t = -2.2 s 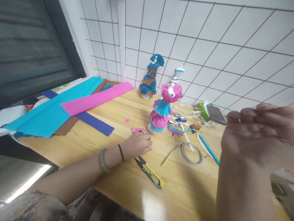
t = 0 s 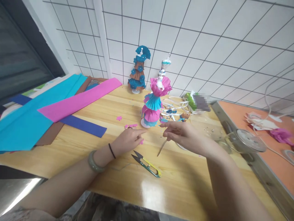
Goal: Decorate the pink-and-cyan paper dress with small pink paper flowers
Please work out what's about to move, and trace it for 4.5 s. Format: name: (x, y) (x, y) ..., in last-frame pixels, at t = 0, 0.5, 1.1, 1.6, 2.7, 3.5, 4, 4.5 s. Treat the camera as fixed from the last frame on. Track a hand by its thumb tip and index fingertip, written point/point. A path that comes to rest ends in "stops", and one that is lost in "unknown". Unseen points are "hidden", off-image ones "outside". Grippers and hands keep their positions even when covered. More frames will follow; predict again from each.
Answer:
left hand: (142, 138)/(147, 133) (150, 143)/(152, 137) (154, 148)/(155, 151) (154, 148)/(161, 142) (157, 146)/(156, 136) (155, 143)/(157, 138) (158, 148)/(158, 139) (156, 147)/(156, 137)
right hand: (167, 135)/(161, 129) (166, 149)/(159, 149) (168, 148)/(159, 142) (165, 148)/(158, 147) (161, 146)/(157, 147) (162, 145)/(159, 145) (161, 146)/(154, 143) (159, 147)/(153, 145)

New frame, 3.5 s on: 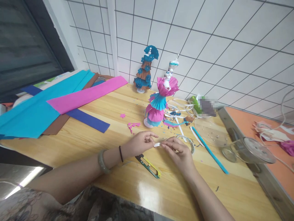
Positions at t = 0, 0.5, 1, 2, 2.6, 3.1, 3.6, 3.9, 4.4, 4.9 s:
yellow and green thread snips: (149, 166) (149, 166) (149, 166) (149, 166) (149, 166) (149, 166) (149, 166) (148, 163) (152, 176) (160, 161)
left hand: (157, 143)/(159, 138) (159, 148)/(160, 139) (157, 147)/(158, 137) (157, 146)/(155, 136) (157, 146)/(156, 131) (157, 144)/(156, 132) (157, 139)/(155, 130) (155, 134)/(153, 127) (155, 137)/(154, 125) (154, 137)/(153, 124)
right hand: (164, 145)/(160, 145) (162, 146)/(155, 143) (161, 147)/(154, 145) (159, 148)/(153, 145) (160, 147)/(154, 142) (159, 148)/(155, 138) (156, 155)/(156, 157) (149, 165)/(144, 159) (149, 172)/(148, 160) (158, 158)/(153, 155)

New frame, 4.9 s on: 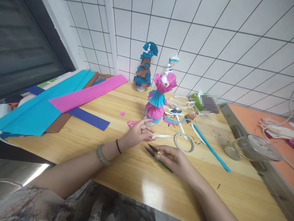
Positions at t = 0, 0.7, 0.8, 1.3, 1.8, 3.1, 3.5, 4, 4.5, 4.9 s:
yellow and green thread snips: (159, 158) (168, 147) (168, 148) (166, 148) (166, 149) (167, 153) (161, 166) (175, 154) (189, 152) (185, 150)
left hand: (153, 134)/(153, 122) (154, 142)/(158, 125) (154, 143)/(159, 126) (154, 145)/(161, 128) (154, 146)/(161, 130) (150, 142)/(157, 124) (149, 142)/(157, 125) (151, 146)/(160, 129) (151, 148)/(161, 129) (153, 150)/(164, 130)
right hand: (157, 155)/(152, 153) (163, 149)/(158, 143) (162, 149)/(157, 145) (162, 149)/(160, 148) (162, 149)/(161, 149) (162, 155)/(161, 154) (156, 174)/(153, 168) (167, 154)/(167, 158) (176, 151)/(178, 151) (172, 151)/(172, 146)

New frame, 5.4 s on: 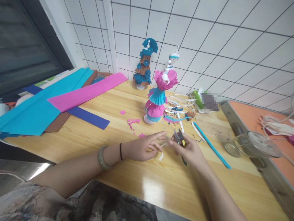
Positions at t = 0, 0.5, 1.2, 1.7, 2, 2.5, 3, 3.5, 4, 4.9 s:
yellow and green thread snips: (182, 145) (185, 139) (206, 134) (157, 167) (156, 155) (159, 158) stops
roll of thin double-sided tape: (179, 142) (182, 147) (191, 143) stops
left hand: (155, 155)/(167, 132) (154, 154)/(167, 132) (156, 150)/(163, 129) (152, 137)/(156, 125) (153, 138)/(157, 125) (156, 141)/(158, 127) (157, 147)/(161, 131) (154, 148)/(162, 129) (155, 150)/(164, 134) (156, 147)/(162, 132)
right hand: (170, 142)/(172, 141) (181, 139)/(177, 136) (198, 132)/(200, 130) (158, 164)/(158, 168) (154, 159)/(156, 160) (163, 147)/(159, 140) (165, 148)/(159, 143) (163, 147)/(159, 142) (163, 147)/(162, 149) (163, 144)/(163, 146)

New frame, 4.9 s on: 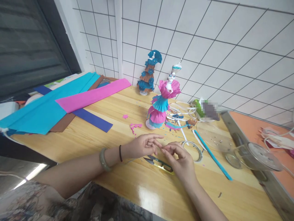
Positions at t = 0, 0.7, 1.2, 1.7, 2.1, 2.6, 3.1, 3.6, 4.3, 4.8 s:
left hand: (157, 152)/(164, 138) (157, 138)/(160, 128) (164, 112)/(160, 113) (165, 110)/(160, 114) (163, 110)/(160, 113) stops
right hand: (164, 150)/(164, 152) (166, 149)/(165, 151) (169, 143)/(171, 141) (171, 113)/(168, 110) (168, 116)/(164, 106) (166, 119)/(162, 106) (165, 118)/(161, 107) (164, 118)/(160, 108) (167, 115)/(166, 108) (165, 117)/(162, 110)

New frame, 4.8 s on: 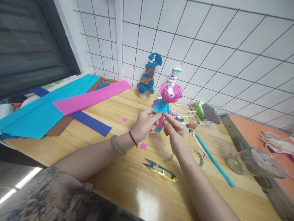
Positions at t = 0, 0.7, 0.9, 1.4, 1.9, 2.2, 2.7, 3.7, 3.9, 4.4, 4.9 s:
small pink paper flower: (143, 146) (143, 146) (143, 146) (143, 146) (143, 146) (143, 146) (143, 146) (151, 141) (151, 141) (154, 138) (154, 138)
left hand: (164, 113)/(160, 117) (165, 113)/(159, 118) (164, 113)/(159, 118) (163, 113)/(159, 119) (154, 110)/(153, 118) (134, 111)/(131, 113) (137, 130)/(135, 130) (153, 146)/(151, 141) (153, 146)/(153, 139) (156, 143)/(153, 138) (157, 137)/(154, 137)
right hand: (166, 122)/(163, 114) (168, 121)/(164, 115) (172, 120)/(168, 114) (169, 120)/(166, 114) (176, 117)/(173, 116) (195, 114)/(190, 133) (170, 122)/(173, 133) (154, 146)/(151, 147) (152, 147)/(149, 149) (154, 140)/(156, 145) (154, 138)/(156, 139)

